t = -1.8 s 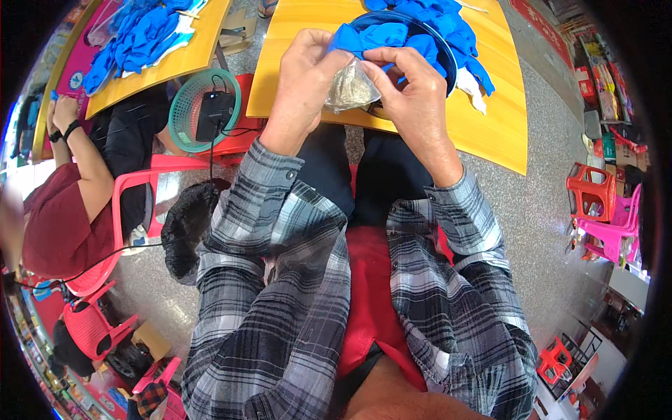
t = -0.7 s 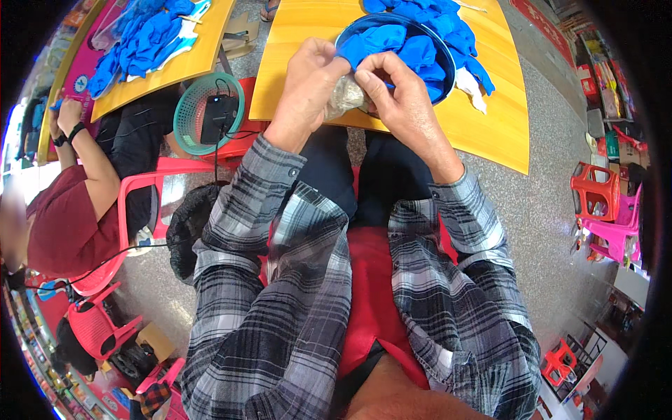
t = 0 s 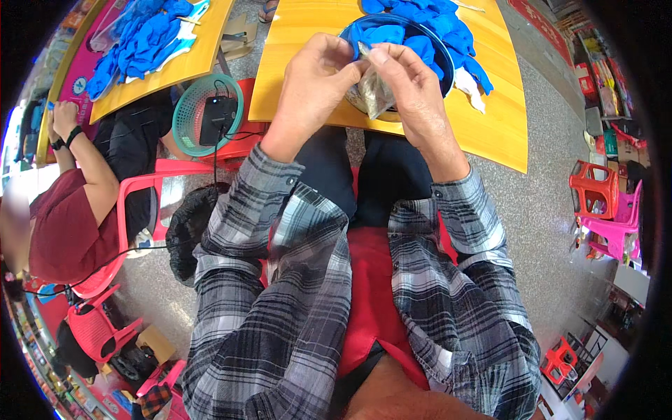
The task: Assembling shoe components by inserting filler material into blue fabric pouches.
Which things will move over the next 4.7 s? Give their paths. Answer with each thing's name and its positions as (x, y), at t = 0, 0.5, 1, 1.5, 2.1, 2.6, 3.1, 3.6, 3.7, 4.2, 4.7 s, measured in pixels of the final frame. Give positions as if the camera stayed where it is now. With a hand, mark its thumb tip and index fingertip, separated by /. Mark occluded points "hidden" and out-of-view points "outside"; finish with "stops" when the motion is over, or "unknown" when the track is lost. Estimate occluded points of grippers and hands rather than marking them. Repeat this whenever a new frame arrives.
small clear plastic bag of filler: (374, 90) (380, 91) (386, 89) (382, 63) (375, 57) (379, 67) (379, 47) (378, 63) (375, 66) (380, 70) (387, 54)
blue fabric pouch: (357, 47) (372, 44) (373, 45) (360, 67) (355, 78) (348, 84) (356, 48) (360, 37) stops
left hand: (361, 64)/(352, 52) (364, 68)/(362, 62) (380, 69)/(360, 58) (357, 58)/(348, 52) (351, 62)/(356, 67) (353, 59)/(360, 58) (356, 65)/(338, 68) (352, 57)/(344, 56) (351, 60)/(341, 55) (355, 67)/(347, 60) (346, 64)/(338, 59)
right hand: (374, 60)/(371, 54) (379, 53)/(382, 55) (385, 47)/(381, 56) (373, 68)/(378, 46) (379, 55)/(373, 31) (361, 79)/(365, 67) (366, 39)/(364, 43) (361, 45)/(366, 43) (361, 48)/(366, 45) (367, 58)/(371, 58) (360, 58)/(371, 33)

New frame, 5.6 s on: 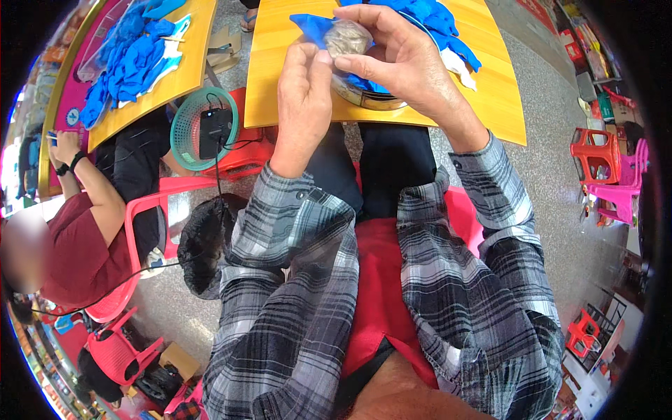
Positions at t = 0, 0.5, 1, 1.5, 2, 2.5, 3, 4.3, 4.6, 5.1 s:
small clear plastic bag of filler: (346, 40) (357, 48) (369, 43) (367, 47) (368, 59) (366, 57) (366, 67) (355, 68) (352, 67) (353, 76)
blue fabric pouch: (316, 29) (323, 31) (335, 31) (336, 33) (347, 40) (336, 36) (347, 43) (372, 84) (375, 81) (371, 89)
left hand: (324, 56)/(325, 56) (326, 58)/(321, 57) (329, 54)/(324, 47) (341, 61)/(318, 51) (345, 61)/(336, 59) (337, 62)/(330, 58) (346, 70)/(338, 67) (348, 72)/(346, 61) (338, 69)/(344, 59) (342, 73)/(342, 66)
right hand: (342, 52)/(339, 19) (343, 56)/(342, 32) (349, 43)/(357, 22) (350, 45)/(353, 27) (358, 49)/(354, 40) (359, 75)/(358, 29) (372, 62)/(371, 45) (372, 69)/(363, 45) (367, 63)/(369, 47) (369, 72)/(370, 64)

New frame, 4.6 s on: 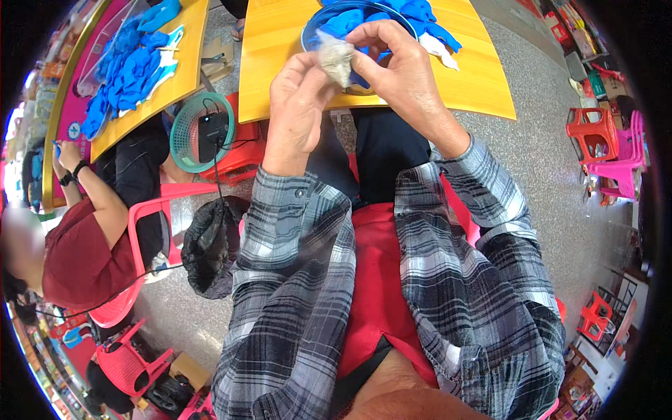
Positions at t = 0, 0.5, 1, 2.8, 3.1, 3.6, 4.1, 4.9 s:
small clear plastic bag of filler: (335, 60) (337, 68) (330, 74) (324, 72) (330, 84) (328, 67) (331, 73) (336, 69)
blue fabric pouch: (357, 71) (355, 79) (354, 83) (321, 46) (322, 48) (355, 70) (321, 43) (320, 41)
left hand: (321, 62)/(326, 53) (326, 66)/(326, 60) (315, 67)/(323, 63) (334, 60)/(316, 50) (338, 59)/(327, 56) (312, 55)/(323, 48) (331, 52)/(320, 47) (327, 54)/(314, 43)
right hand: (349, 55)/(349, 40) (352, 64)/(353, 56) (348, 77)/(350, 63) (343, 62)/(349, 57) (340, 63)/(345, 58) (346, 53)/(348, 54) (335, 56)/(338, 53) (340, 56)/(342, 52)

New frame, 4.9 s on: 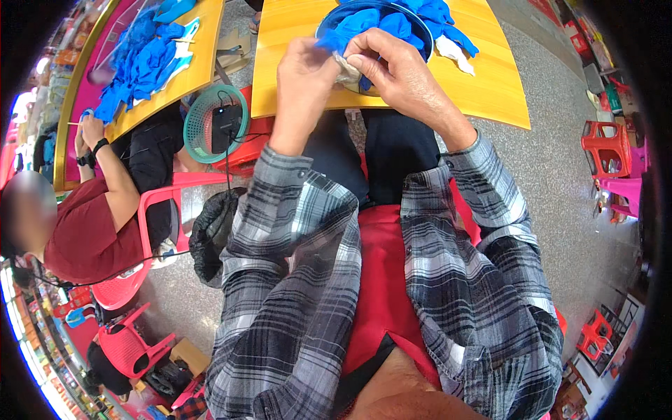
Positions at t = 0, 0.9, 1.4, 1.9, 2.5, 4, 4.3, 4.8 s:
small clear plastic bag of filler: (348, 71) (353, 75) (349, 74) (340, 70) (334, 55) (342, 65) (347, 53) (362, 47)
blue fabric pouch: (332, 42) (343, 46) (358, 85) (329, 55) (344, 72) (328, 53) (330, 51) (344, 41)
left hand: (339, 55)/(326, 42) (342, 60)/(333, 51) (339, 62)/(335, 56) (331, 55)/(321, 52) (334, 56)/(324, 48) (327, 61)/(323, 59) (325, 58)/(326, 58) (345, 65)/(333, 54)
right hand: (352, 60)/(354, 55) (354, 59)/(356, 58) (353, 61)/(356, 63) (349, 64)/(351, 56) (344, 61)/(343, 50) (339, 56)/(337, 45) (338, 56)/(339, 38) (348, 46)/(352, 28)

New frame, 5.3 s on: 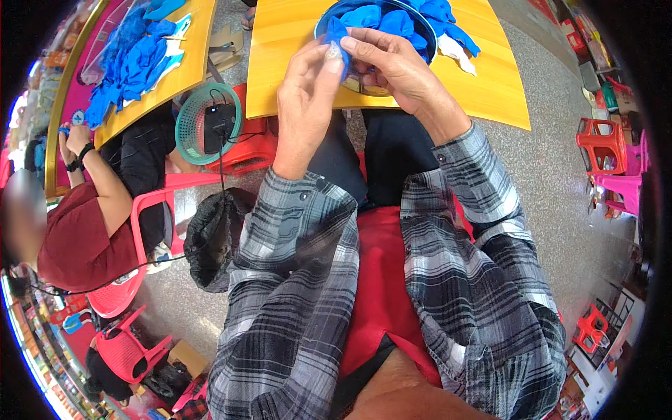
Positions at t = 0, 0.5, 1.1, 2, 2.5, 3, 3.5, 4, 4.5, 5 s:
small clear plastic bag of filler: (333, 50) hidden hidden hidden (331, 55) (325, 42) (328, 42) (327, 43) (325, 38) (322, 32)
blue fabric pouch: (337, 44) (336, 36) (333, 25) (341, 24) (322, 55) (320, 48) (336, 49) (341, 55) (344, 49) (320, 44)
left hand: (333, 64)/(331, 51) (308, 43)/(321, 28) (331, 45)/(320, 35) (335, 37)/(317, 24) (314, 38)/(321, 40) (296, 48)/(299, 41) (334, 67)/(323, 42) (351, 77)/(339, 60) (348, 70)/(340, 51) (297, 43)/(293, 32)
right hand: (345, 47)/(338, 41) (348, 40)/(341, 30) (346, 30)/(340, 22) (354, 25)/(340, 29) (329, 72)/(321, 79) (347, 35)/(347, 31) (352, 30)/(354, 29) (342, 32)/(344, 30) (348, 26)/(348, 30) (352, 27)/(349, 28)

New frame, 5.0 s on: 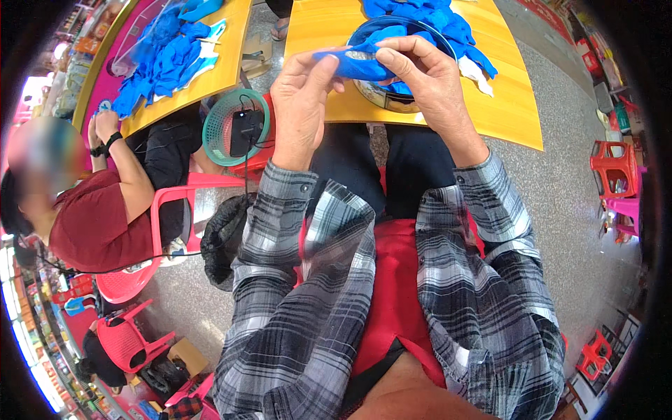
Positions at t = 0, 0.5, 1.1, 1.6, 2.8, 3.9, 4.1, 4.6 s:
blue fabric pouch: (356, 66) (368, 58) (355, 68) (356, 59) (361, 72) (343, 66) (344, 68) (333, 76)
left hand: (335, 63)/(332, 52) (329, 52)/(329, 39) (351, 60)/(348, 49) (345, 58)/(321, 34) (343, 66)/(355, 51) (315, 72)/(312, 70) (305, 71)/(306, 74) (334, 84)/(311, 67)
right hand: (385, 53)/(382, 53) (388, 46)/(384, 45) (366, 69)/(375, 64) (381, 48)/(360, 55) (376, 55)/(355, 96) (368, 63)/(363, 60) (367, 51)/(367, 69) (354, 58)/(351, 55)

